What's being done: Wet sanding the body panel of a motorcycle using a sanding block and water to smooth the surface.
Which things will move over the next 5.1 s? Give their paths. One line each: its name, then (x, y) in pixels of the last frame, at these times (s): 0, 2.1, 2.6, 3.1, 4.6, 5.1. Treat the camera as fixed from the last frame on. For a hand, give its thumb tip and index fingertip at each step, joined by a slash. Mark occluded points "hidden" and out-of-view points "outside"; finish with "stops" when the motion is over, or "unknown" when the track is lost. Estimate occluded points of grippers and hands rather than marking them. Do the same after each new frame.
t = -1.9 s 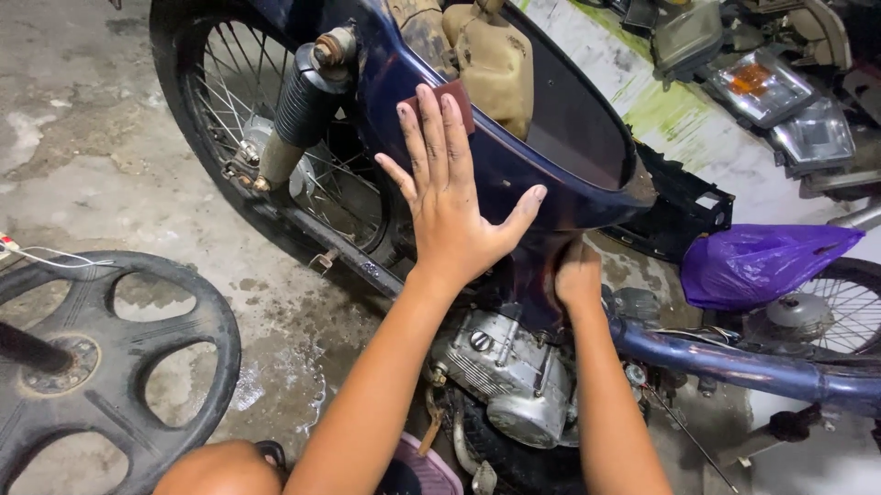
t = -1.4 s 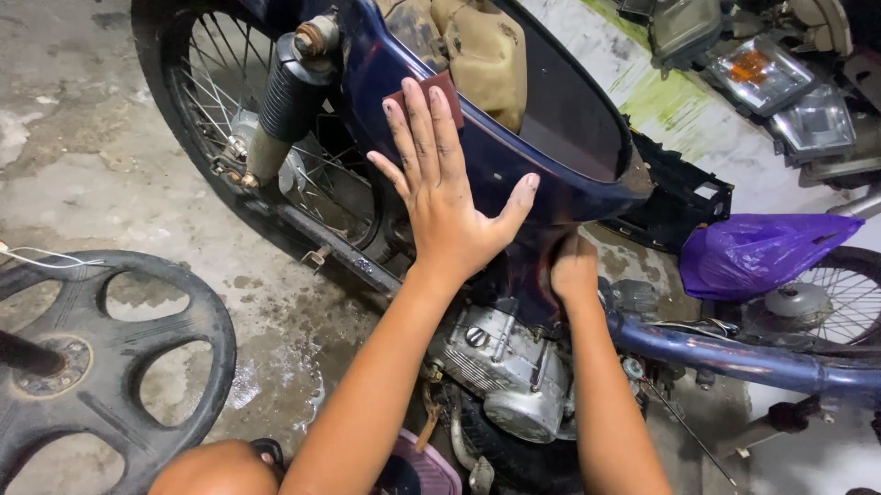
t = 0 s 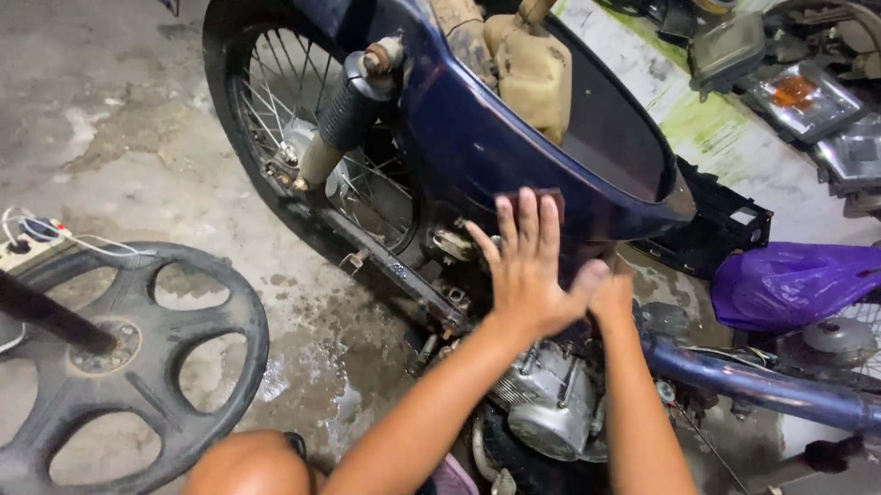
reddish-brown folded sandpaper: (531, 209) (466, 137) (511, 180) (487, 149) (436, 463) (430, 491)
left hand: (593, 256)/(532, 188) (545, 198)/(482, 128) (567, 239)/(522, 165) (554, 203)/(506, 133) (445, 439)/(450, 424) (455, 415)/(452, 385)

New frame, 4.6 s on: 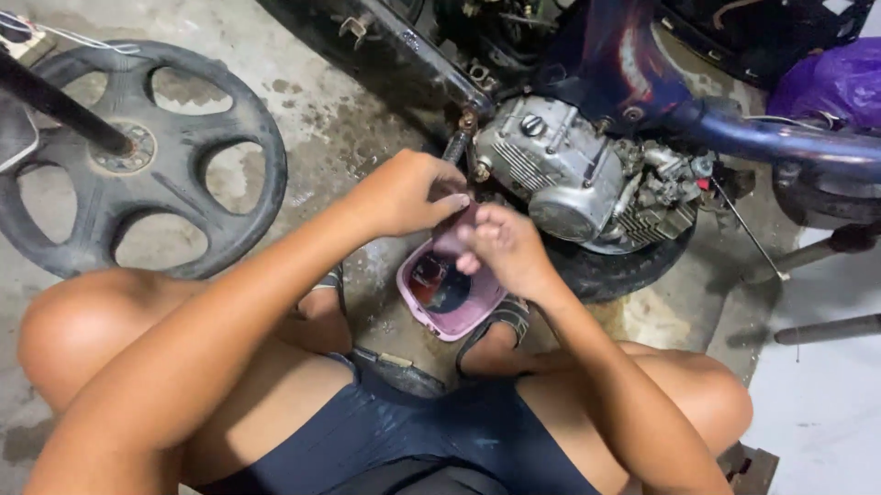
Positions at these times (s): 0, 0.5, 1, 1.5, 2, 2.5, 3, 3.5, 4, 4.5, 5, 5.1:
reddish-brown folded sandpaper: (456, 226) (452, 271) (451, 293) (440, 311) (452, 309) outside outside outside outside outside outside outside
left hand: (463, 194)/(468, 184) (472, 161)/(469, 138) (476, 135)/(473, 116) (478, 111)/(474, 110) (478, 43)/(482, 28) outside outside outside outside outside outside outside
right hand: (464, 234)/(469, 228) (470, 280)/(466, 282) (457, 295)/(454, 300) (452, 314)/(440, 318) (452, 311)/(449, 309) outside outside outside outside outside outside outside

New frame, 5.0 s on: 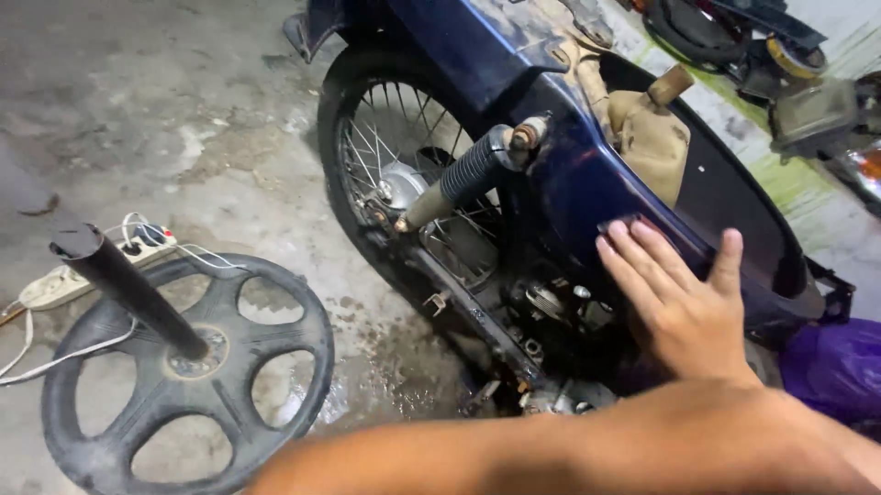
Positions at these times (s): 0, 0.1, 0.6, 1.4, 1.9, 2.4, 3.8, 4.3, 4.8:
reddish-brown folded sandpaper: (628, 235) (596, 189) (599, 172) (644, 246) (648, 249) (668, 266) (631, 226) (600, 217) (580, 195)
left hand: (766, 444)/(834, 424) (771, 436)/(831, 413) (715, 348)/(731, 321) (540, 185)/(572, 151) (555, 210)/(571, 153) (614, 209)/(569, 153) (563, 167)/(580, 150) (539, 178)/(575, 153) (530, 186)/(572, 156)
right hand: (630, 268)/(600, 229) (607, 239)/(576, 201) (607, 221)/(576, 182) (642, 288)/(606, 246) (652, 292)/(620, 253) (671, 316)/(642, 272) (634, 261)/(600, 227) (602, 247)/(580, 220) (592, 232)/(562, 203)

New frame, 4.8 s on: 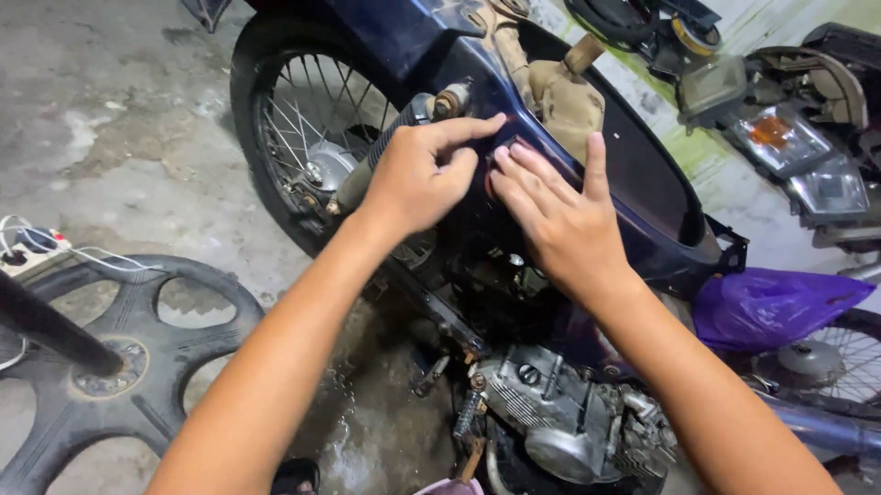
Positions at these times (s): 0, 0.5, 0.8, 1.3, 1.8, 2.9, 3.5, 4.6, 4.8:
reddish-brown folded sandpaper: (511, 165) (542, 196) (513, 164) (551, 187) (555, 202) (591, 190) (536, 135) (590, 226) (600, 229)
left hand: (462, 157)/(499, 125) (463, 154)/(499, 124) (468, 152)/(500, 124) (475, 157)/(496, 122) (487, 149)/(502, 123) (493, 116)/(498, 85) (495, 132)/(500, 95) (495, 118)/(485, 73) (537, 153)/(505, 80)
right hand: (524, 201)/(495, 175) (553, 227)/(517, 198) (525, 202)/(498, 177) (547, 222)/(528, 189) (547, 221)/(538, 195) (529, 248)/(558, 184) (479, 218)/(508, 145) (534, 286)/(567, 226) (542, 281)/(576, 229)

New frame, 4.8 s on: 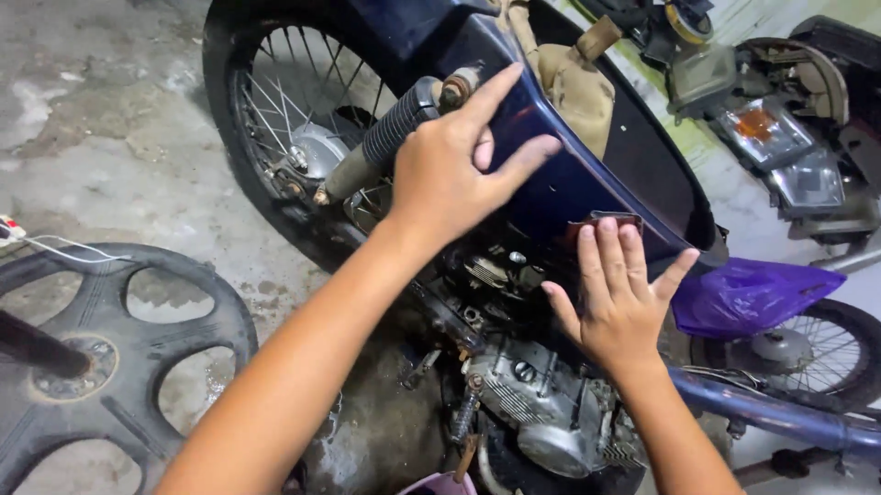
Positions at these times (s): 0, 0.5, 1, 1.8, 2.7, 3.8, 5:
reddish-brown folded sandpaper: (606, 232) (613, 261) (613, 261) (612, 255) (587, 164) (578, 159) (568, 136)
left hand: (551, 155)/(516, 73) (561, 163)/(529, 80) (568, 154)/(529, 78) (545, 137)/(532, 81) (519, 119)/(536, 84) stops
right hand: (544, 285)/(581, 233) (563, 288)/(591, 259) (563, 287)/(593, 256) (561, 282)/(592, 249) (558, 197)/(567, 188) (552, 165)/(595, 122) (548, 136)/(589, 105)

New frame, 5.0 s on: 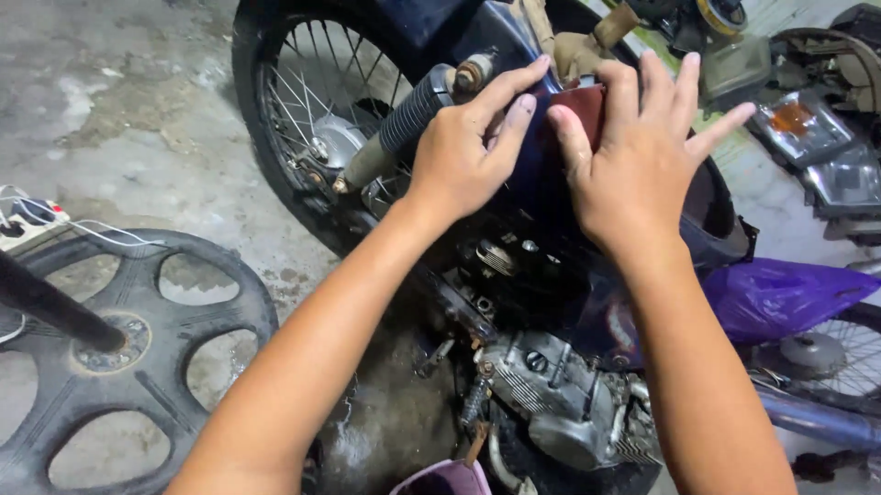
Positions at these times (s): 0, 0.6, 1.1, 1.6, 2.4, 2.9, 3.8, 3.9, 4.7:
reddish-brown folded sandpaper: (580, 113) (623, 171) (625, 164) (598, 136) (618, 178) (570, 134) (548, 130) (574, 151) (758, 244)
left hand: (526, 100)/(544, 60) (522, 96)/(543, 55) (522, 107)/(538, 57) (523, 107)/(539, 58) (524, 99)/(542, 62) (523, 110)/(539, 63) (515, 98)/(537, 62) (514, 96)/(535, 58) (615, 173)/(582, 76)
right hand: (558, 112)/(602, 81) (595, 156)/(636, 131) (592, 153)/(639, 126) (567, 138)/(612, 106) (579, 163)/(629, 144) (544, 133)/(590, 114) (520, 135)/(562, 107) (542, 159)/(588, 126) (764, 231)/(778, 268)

